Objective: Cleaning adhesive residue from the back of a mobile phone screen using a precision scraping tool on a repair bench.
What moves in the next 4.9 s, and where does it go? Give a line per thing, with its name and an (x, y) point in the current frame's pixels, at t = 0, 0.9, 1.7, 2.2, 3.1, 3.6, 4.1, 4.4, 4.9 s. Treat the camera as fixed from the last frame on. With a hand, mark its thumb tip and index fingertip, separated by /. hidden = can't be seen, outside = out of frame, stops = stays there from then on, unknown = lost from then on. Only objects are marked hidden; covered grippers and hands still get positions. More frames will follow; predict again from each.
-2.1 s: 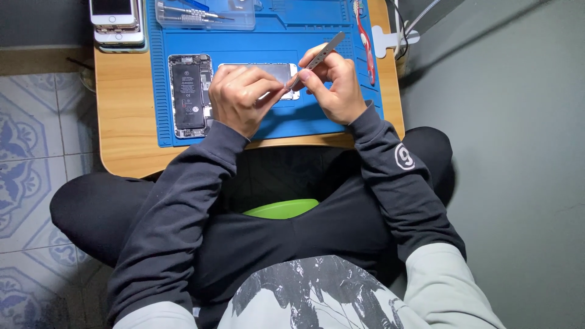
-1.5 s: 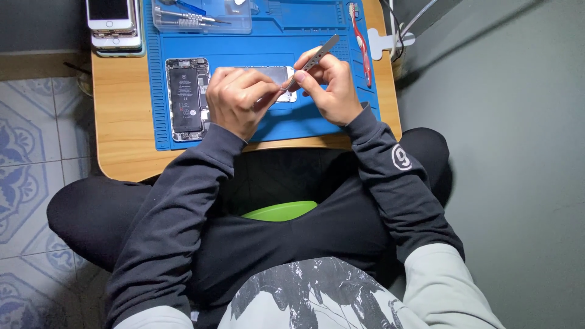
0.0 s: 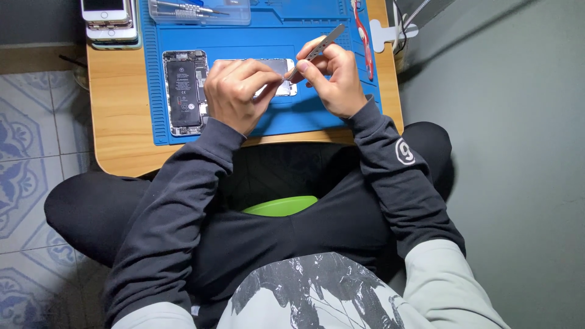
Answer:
metal tweezers: (316, 50) (314, 53) (313, 54) (314, 59) (304, 74) stops
right hand: (298, 63)/(299, 59) (297, 65)/(296, 62) (294, 68)/(294, 65) (294, 67)/(292, 64) (289, 79)/(286, 71) stops

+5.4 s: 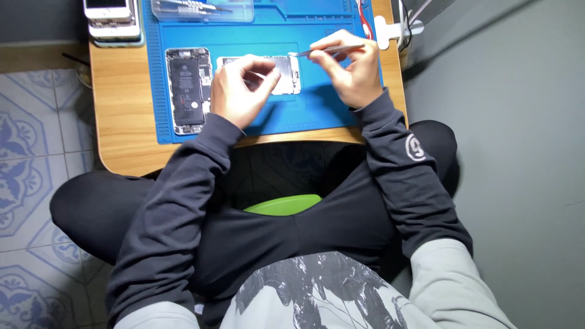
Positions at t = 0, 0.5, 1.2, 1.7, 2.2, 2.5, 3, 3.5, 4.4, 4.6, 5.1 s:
metal tweezers: (331, 49) (366, 2) (356, 4) (356, 5) (355, 3) (353, 4) (353, 5) (354, 5) (336, 37) (337, 38) (341, 39)
left hand: (278, 71)/(276, 71) (270, 91)/(256, 70) stops
right hand: (311, 50)/(312, 50) (351, 4)/(352, 9) (342, 9)/(343, 15) (341, 10)/(342, 14) (343, 9)/(344, 16) (340, 10)/(340, 12) (340, 11)/(341, 13) (339, 11)/(340, 13) (322, 39)/(323, 40) (323, 40)/(324, 40) (327, 38)/(328, 38)

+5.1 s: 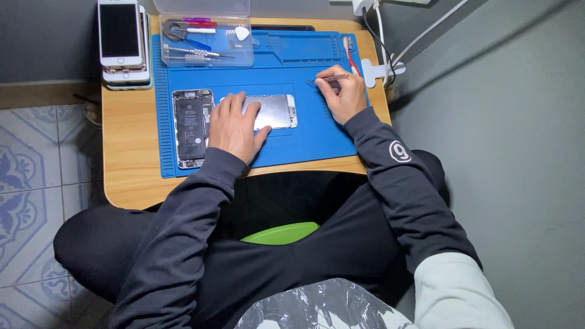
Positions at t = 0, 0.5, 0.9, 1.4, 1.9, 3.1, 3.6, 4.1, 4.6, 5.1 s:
metal tweezers: (331, 79) (331, 84) (331, 84) (330, 84) (331, 85) (328, 85) (327, 85) (371, 64) (359, 54) (346, 53)
right hand: (319, 78)/(319, 78) (318, 80)/(318, 81) (317, 81)/(318, 81) (317, 80)/(318, 81) (317, 80)/(318, 83) (316, 80)/(317, 83) (316, 80)/(316, 83) (355, 64)/(351, 68) (342, 55)/(342, 56) (331, 56)/(332, 61)

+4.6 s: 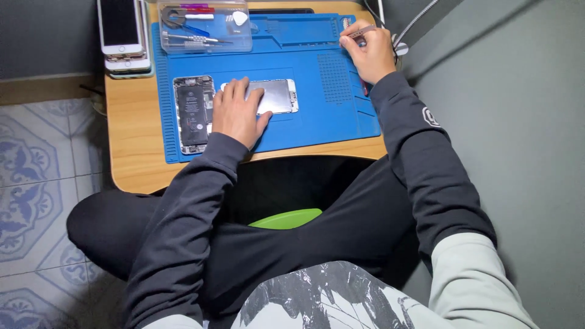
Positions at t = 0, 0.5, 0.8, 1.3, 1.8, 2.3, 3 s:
metal tweezers: (358, 33) (345, 33) (343, 32) (346, 31) (343, 52) (341, 71) (336, 66)
right hand: (342, 36)/(342, 37) (331, 37)/(332, 43) (330, 36)/(331, 38) (332, 37)/(334, 35) (348, 56)/(342, 52) (339, 75)/(336, 60) (285, 109)/(282, 95)

